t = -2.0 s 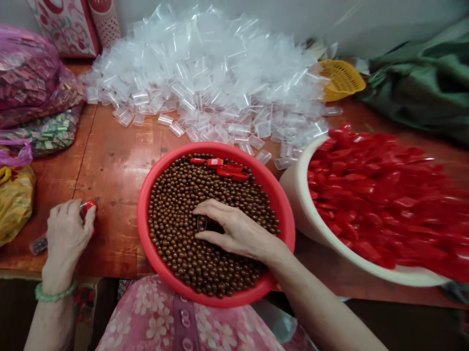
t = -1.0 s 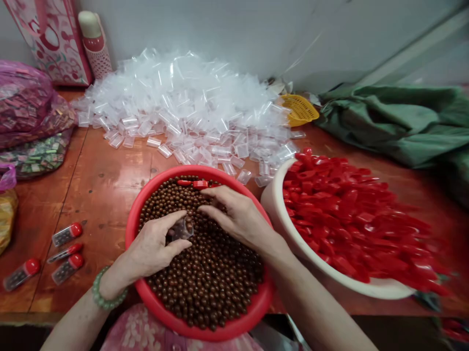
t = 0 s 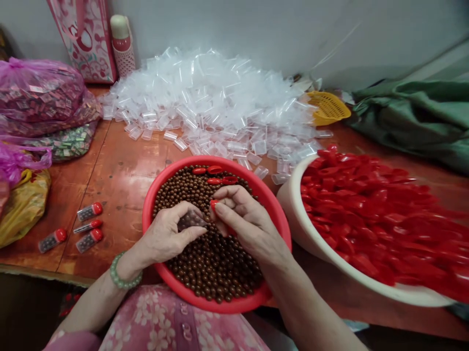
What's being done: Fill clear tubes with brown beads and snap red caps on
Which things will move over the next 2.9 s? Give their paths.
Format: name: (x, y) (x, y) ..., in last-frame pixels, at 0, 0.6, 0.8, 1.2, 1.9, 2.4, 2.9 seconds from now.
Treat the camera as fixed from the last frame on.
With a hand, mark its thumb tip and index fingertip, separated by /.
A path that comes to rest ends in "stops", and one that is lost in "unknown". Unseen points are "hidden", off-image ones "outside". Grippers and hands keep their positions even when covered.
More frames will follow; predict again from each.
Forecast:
clear plastic tube: (191, 219) (193, 221) (191, 216) (199, 218) (188, 210) (195, 213) (199, 219)
red hinged cap: (217, 208) (212, 218) (222, 212) (219, 202) (206, 210) (226, 197) (204, 205)
left hand: (206, 231)/(204, 227) (203, 229)/(202, 226) (202, 226)/(202, 221) (221, 226)/(207, 217) (211, 212)/(206, 207) (214, 218)/(212, 212) (216, 223)/(211, 226)
right hand: (215, 203)/(213, 200) (213, 218)/(213, 221) (217, 216)/(215, 211) (225, 185)/(219, 180) (211, 213)/(203, 203) (221, 201)/(217, 184) (205, 209)/(199, 202)

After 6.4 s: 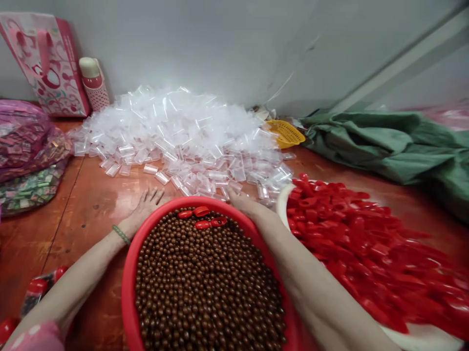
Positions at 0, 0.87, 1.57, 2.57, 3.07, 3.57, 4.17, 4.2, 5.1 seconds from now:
handful of clear tubes: hidden (182, 185) (190, 175) (194, 248) (204, 252) (212, 258) (203, 256) (204, 257) (194, 244)
left hand: (162, 208)/(168, 196) (170, 201)/(176, 184) (182, 186)/(184, 172) (172, 250)/(184, 244) (189, 259)/(198, 255) (204, 273)/(211, 259) (195, 280)/(210, 253) (198, 282)/(211, 253) (205, 327)/(204, 292)

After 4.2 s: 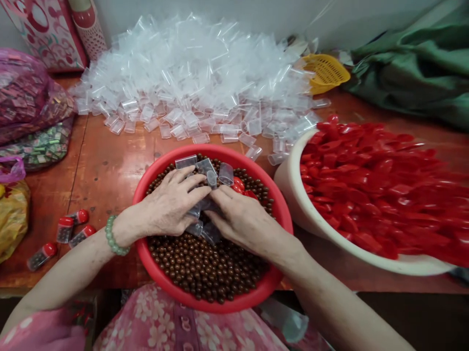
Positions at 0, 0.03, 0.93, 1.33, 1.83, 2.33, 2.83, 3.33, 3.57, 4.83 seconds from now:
handful of clear tubes: (202, 195) (203, 196) (194, 185) stops
clear plastic tube: hidden hidden hidden hidden hidden (185, 234) (196, 240) (190, 222) (188, 219) (191, 223)
red hinged cap: hidden hidden hidden hidden hidden hidden hidden (249, 198) (246, 200) (215, 208)
clear plastic tube: hidden hidden (243, 209) (233, 218) (224, 227) (217, 234) (212, 236) (210, 232) (210, 232) hidden
left hand: (194, 213)/(209, 190) (196, 214)/(209, 190) (198, 236)/(199, 215) (166, 253)/(180, 244) (187, 237)/(189, 242) (197, 250)/(202, 232) (201, 257)/(207, 233) (205, 238)/(203, 216) (203, 235)/(201, 211) (221, 232)/(205, 222)
right hand: (208, 209)/(204, 202) (210, 207)/(204, 200) (231, 222)/(235, 188) (242, 256)/(228, 262) (217, 240)/(199, 236) (213, 241)/(207, 218) (212, 241)/(200, 227) (246, 208)/(246, 203) (239, 205)/(241, 199) (217, 215)/(227, 179)

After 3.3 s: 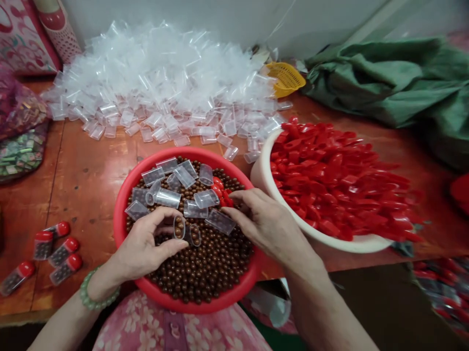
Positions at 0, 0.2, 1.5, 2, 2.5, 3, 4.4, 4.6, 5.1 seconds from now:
clear plastic tube: (172, 227) (169, 225) (170, 230) (169, 228) (170, 232) (178, 239) (172, 236) (173, 241) (174, 242)
red hinged cap: (226, 199) (224, 200) (192, 214) (197, 222) (188, 230) (179, 224) (180, 212) (174, 220) (176, 227)
left hand: (187, 242)/(184, 220) (185, 239)/(182, 215) (200, 236)/(187, 226) (196, 230)/(187, 224) (199, 238)/(191, 223) (203, 252)/(199, 244) (181, 258)/(196, 225) (182, 258)/(198, 235) (195, 249)/(196, 240)
right hand: (225, 208)/(224, 203) (219, 205)/(221, 199) (195, 219)/(203, 183) (198, 225)/(192, 195) (199, 233)/(180, 217) (181, 225)/(173, 220) (183, 211)/(178, 204) (177, 219)/(171, 211) (181, 226)/(176, 222)

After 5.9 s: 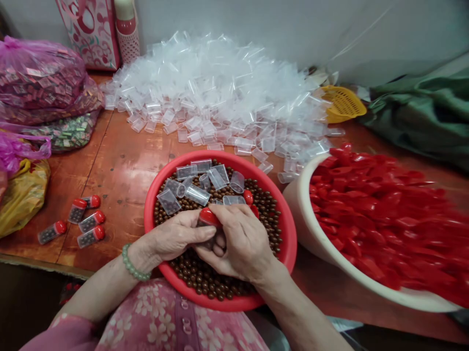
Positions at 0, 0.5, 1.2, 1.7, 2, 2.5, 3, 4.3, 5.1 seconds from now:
clear plastic tube: (206, 229) (198, 232) (193, 232) (110, 215) (74, 208) (73, 227) stops
red hinged cap: (208, 216) (200, 215) (195, 216) (116, 204) (81, 199) (81, 222) stops
clear plastic tube: hidden hidden hidden (222, 234) (222, 234) (229, 239) (205, 228) hidden (211, 215)
clear plastic tube: hidden hidden hidden (245, 227) (245, 227) (246, 226) (243, 221) hidden (228, 231)
left hand: (220, 227)/(222, 239) (200, 200)/(207, 225) (197, 204)/(212, 201) unknown
right hand: (197, 236)/(204, 205) (195, 240)/(198, 206) (192, 240)/(195, 208) (257, 223)/(252, 215) (256, 211)/(258, 206) (241, 227)/(238, 215) (246, 222)/(246, 223) (234, 231)/(225, 237) (222, 240)/(214, 221)

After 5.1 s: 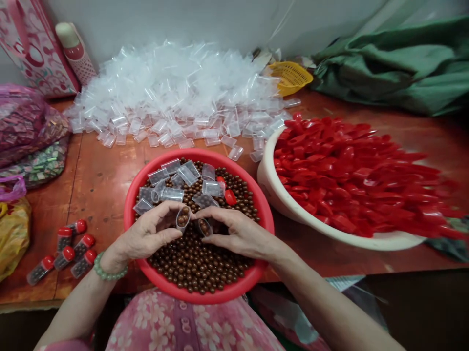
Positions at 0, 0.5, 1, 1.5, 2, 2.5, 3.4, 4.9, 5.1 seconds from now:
clear plastic tube: (182, 217) (175, 216) (177, 218) (170, 213) (175, 212) (174, 216) (169, 213) (169, 214) (172, 215)
red hinged cap: (230, 198) (230, 198) (230, 198) (230, 198) (228, 195) (212, 192) (184, 221) (177, 205) (189, 201)
left hand: (184, 232)/(192, 214) (184, 225)/(189, 206) (188, 231)/(189, 208) (183, 223)/(186, 209) (189, 226)/(187, 199) (192, 232)/(186, 208) (144, 186)/(182, 201) (153, 188)/(183, 200) (150, 187)/(186, 200)
right hand: (203, 237)/(193, 221) (204, 237)/(200, 228) (210, 231)/(196, 213) (240, 185)/(229, 176) (226, 197)/(224, 190) (213, 200)/(219, 170) (200, 224)/(187, 221) (178, 214)/(176, 199) (188, 208)/(188, 193)

